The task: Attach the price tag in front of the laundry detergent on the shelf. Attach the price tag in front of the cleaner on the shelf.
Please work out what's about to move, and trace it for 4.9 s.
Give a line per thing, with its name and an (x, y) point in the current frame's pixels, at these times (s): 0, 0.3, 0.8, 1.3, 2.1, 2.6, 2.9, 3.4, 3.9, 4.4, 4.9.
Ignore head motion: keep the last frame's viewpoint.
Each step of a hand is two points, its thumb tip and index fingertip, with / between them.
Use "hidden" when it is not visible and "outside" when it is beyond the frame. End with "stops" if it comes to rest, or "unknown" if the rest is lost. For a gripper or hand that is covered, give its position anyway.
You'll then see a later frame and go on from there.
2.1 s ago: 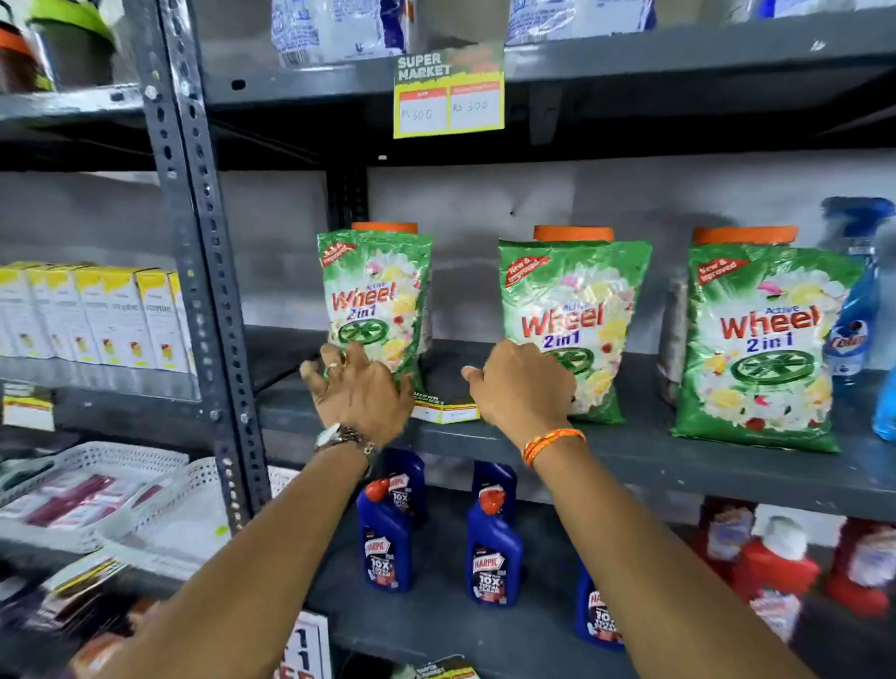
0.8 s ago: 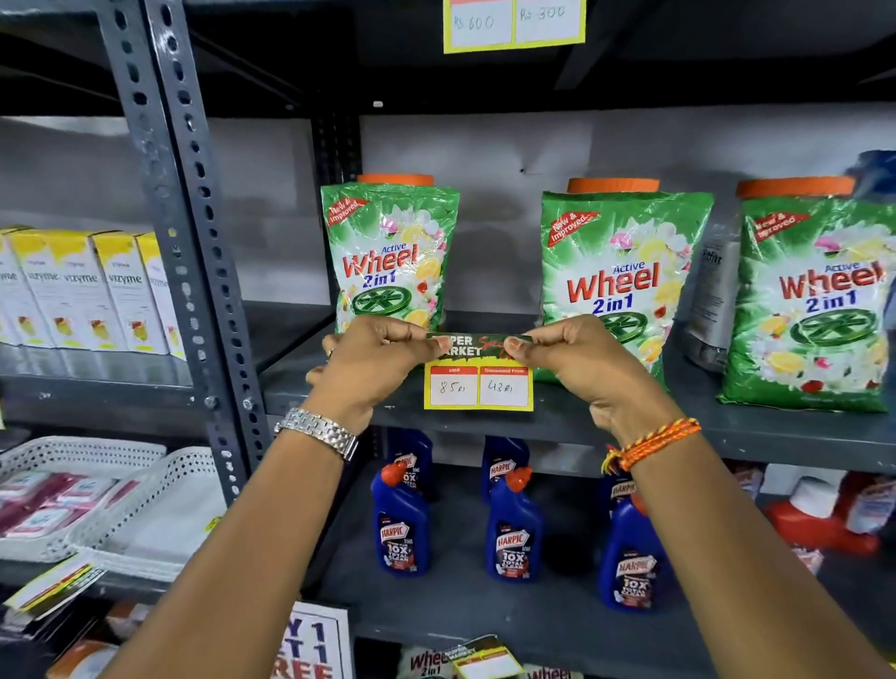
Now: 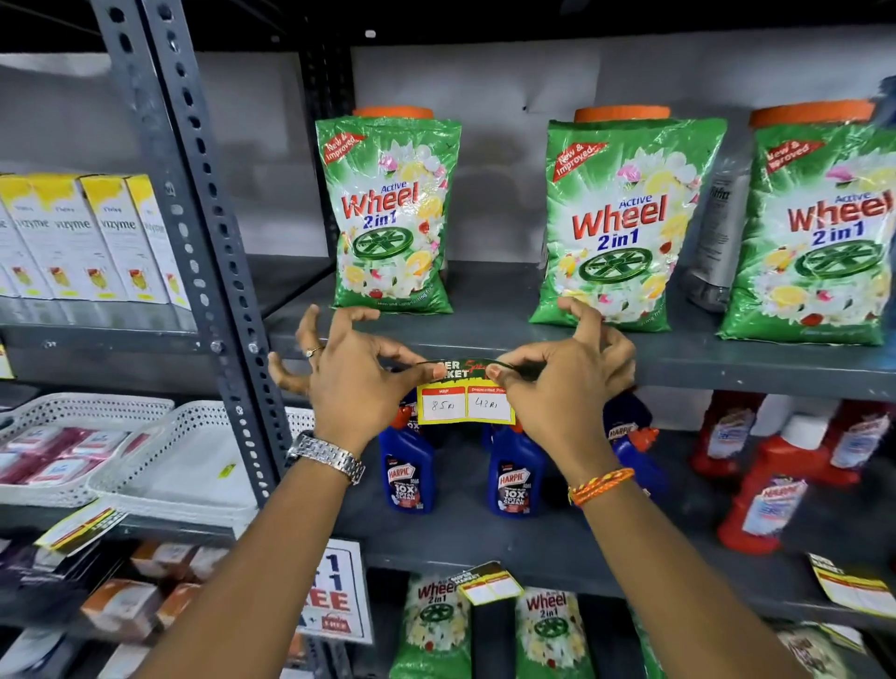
left hand: (439, 364)/(424, 355) (431, 365)/(414, 358) (438, 350)/(417, 347) (451, 347)/(404, 360) (448, 443)/(446, 371) (444, 440)/(443, 366) (462, 438)/(454, 363) (746, 431)/(716, 352) outside outside outside
right hand: (495, 371)/(497, 367) (489, 382)/(483, 381) (493, 367)/(494, 367) (493, 369)/(498, 371) (613, 384)/(582, 347) (629, 402)/(592, 339) (644, 398)/(609, 342) (892, 397)/(870, 350) outside outside outside

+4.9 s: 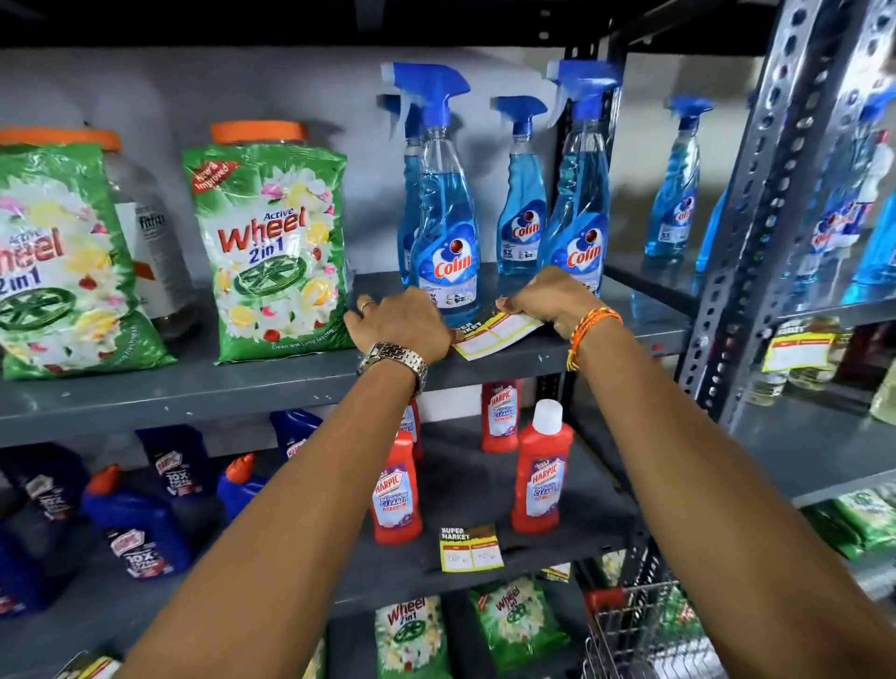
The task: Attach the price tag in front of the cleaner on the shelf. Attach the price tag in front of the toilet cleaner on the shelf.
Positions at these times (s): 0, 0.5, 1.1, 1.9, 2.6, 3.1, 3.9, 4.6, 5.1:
yellow supermarket price tag: (494, 332) (494, 315) (501, 391) (504, 392) (503, 389) (505, 391) (498, 386) stops
left hand: (462, 332)/(429, 320) (457, 298)/(450, 298) (463, 370)/(461, 367) (466, 363)/(446, 362) (457, 359)/(432, 367) (471, 365)/(444, 366) (385, 406)/(371, 351) (369, 436)/(371, 360) (400, 506)/(382, 440)
right hand: (491, 307)/(516, 300) (516, 286)/(515, 284) (524, 361)/(539, 364) (520, 367)/(539, 371) (525, 360)/(538, 368) (521, 357)/(550, 377) (540, 424)/(514, 367) (540, 428)/(518, 376) (546, 485)/(536, 462)

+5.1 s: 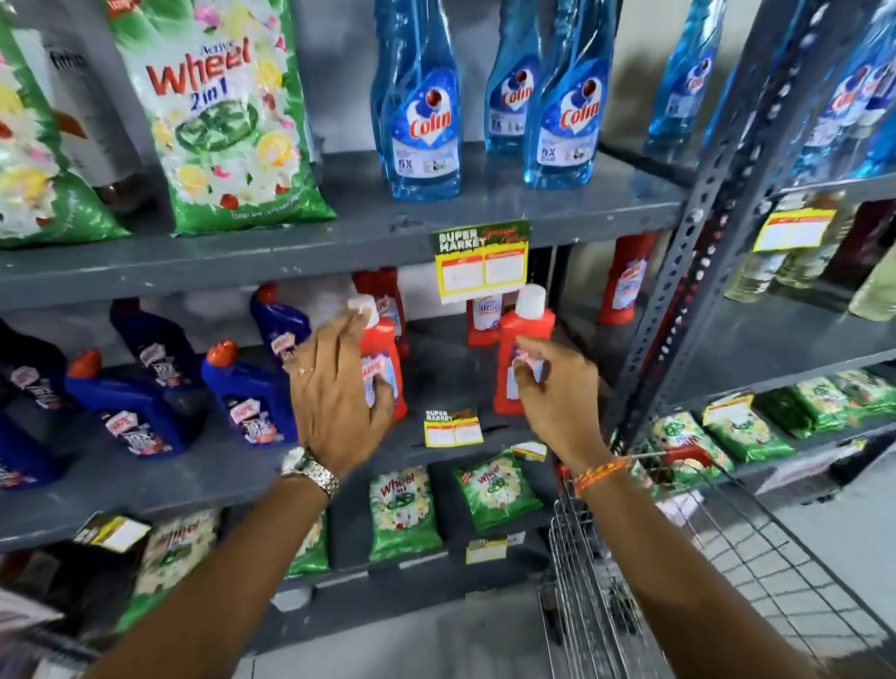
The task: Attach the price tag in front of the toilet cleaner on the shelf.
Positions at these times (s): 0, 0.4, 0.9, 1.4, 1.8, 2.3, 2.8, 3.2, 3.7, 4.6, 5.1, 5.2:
yellow supermarket price tag: (452, 428) (452, 428) (450, 428) (446, 423) (445, 415) (462, 447) (468, 476) (467, 471) (462, 465) stops
left hand: (381, 383)/(359, 320) (420, 428)/(412, 439) (426, 412)/(417, 422) (431, 414)/(418, 431) (423, 401)/(420, 401) (431, 435)/(434, 431) (443, 471)/(440, 470) (446, 467)/(439, 464) (433, 463)/(435, 459) (435, 461)/(424, 466) (383, 522)/(358, 456) (378, 527)/(358, 455)
right hand: (523, 363)/(515, 342) (480, 424)/(495, 428) (475, 417)/(480, 417) (464, 408)/(469, 417) (470, 405)/(471, 405) (482, 429)/(485, 428) (494, 465)/(493, 456) (493, 462)/(492, 461) (489, 454)/(492, 455) (493, 460)/(498, 461) (491, 499)/(475, 460) (479, 504)/(465, 474)

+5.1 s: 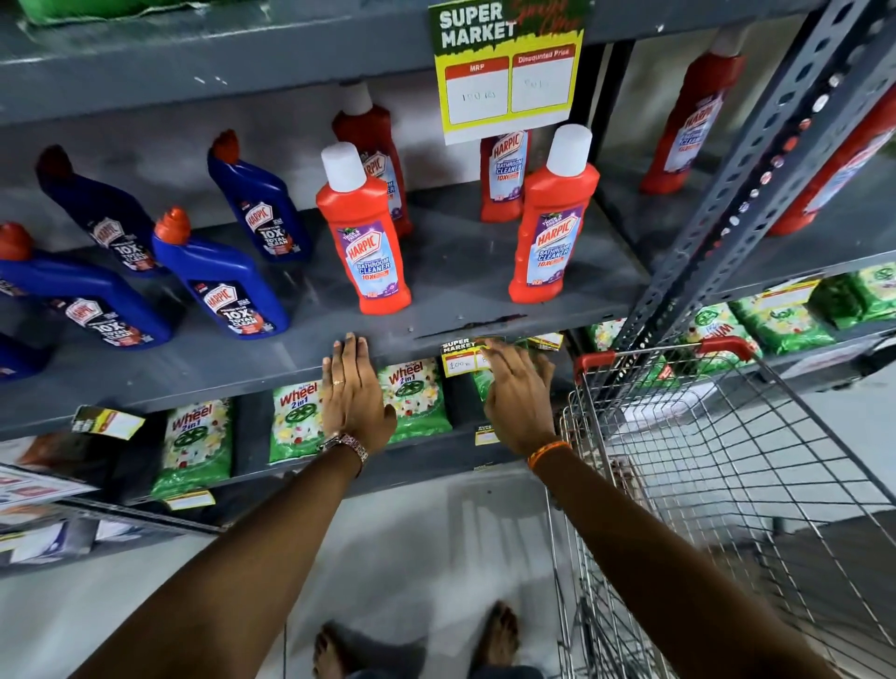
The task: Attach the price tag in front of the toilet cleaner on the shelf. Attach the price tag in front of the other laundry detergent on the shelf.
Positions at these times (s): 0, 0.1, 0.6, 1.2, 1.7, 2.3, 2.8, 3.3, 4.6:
yellow supermarket price tag: (108, 423) (108, 423) (108, 423) (108, 423) (108, 423) (122, 419) (110, 422) (103, 430) (79, 425)
left hand: (387, 412)/(356, 345) (382, 417)/(356, 344) (382, 421)/(359, 345) (375, 416)/(359, 342) (305, 441)/(264, 370) (83, 431)/(89, 452) (99, 443)/(89, 440) (87, 435)/(95, 433) (49, 419)/(36, 421)
right hand: (504, 391)/(487, 351) (490, 397)/(475, 365) (474, 393)/(467, 344) (475, 406)/(477, 379) (394, 392)/(387, 357) (129, 415)/(138, 367) (91, 419)/(101, 394) (86, 414)/(97, 414) (102, 409)/(111, 404)

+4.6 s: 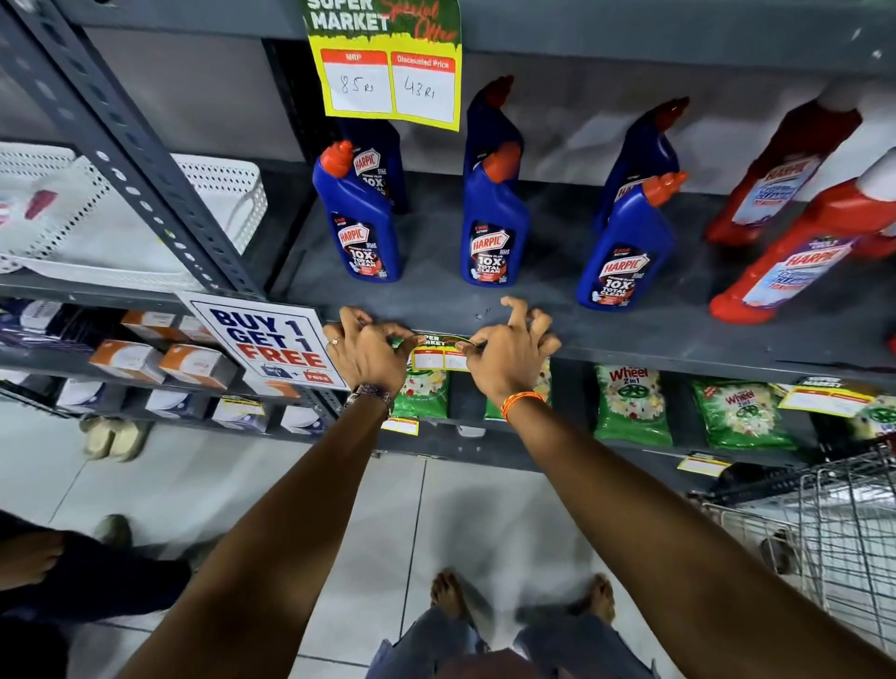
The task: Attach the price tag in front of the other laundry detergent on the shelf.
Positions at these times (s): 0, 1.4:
yellow supermarket price tag: (440, 353) (453, 366)
left hand: (420, 339)/(405, 335) (405, 397)/(434, 359)
right hand: (472, 349)/(478, 347) (514, 403)/(488, 366)

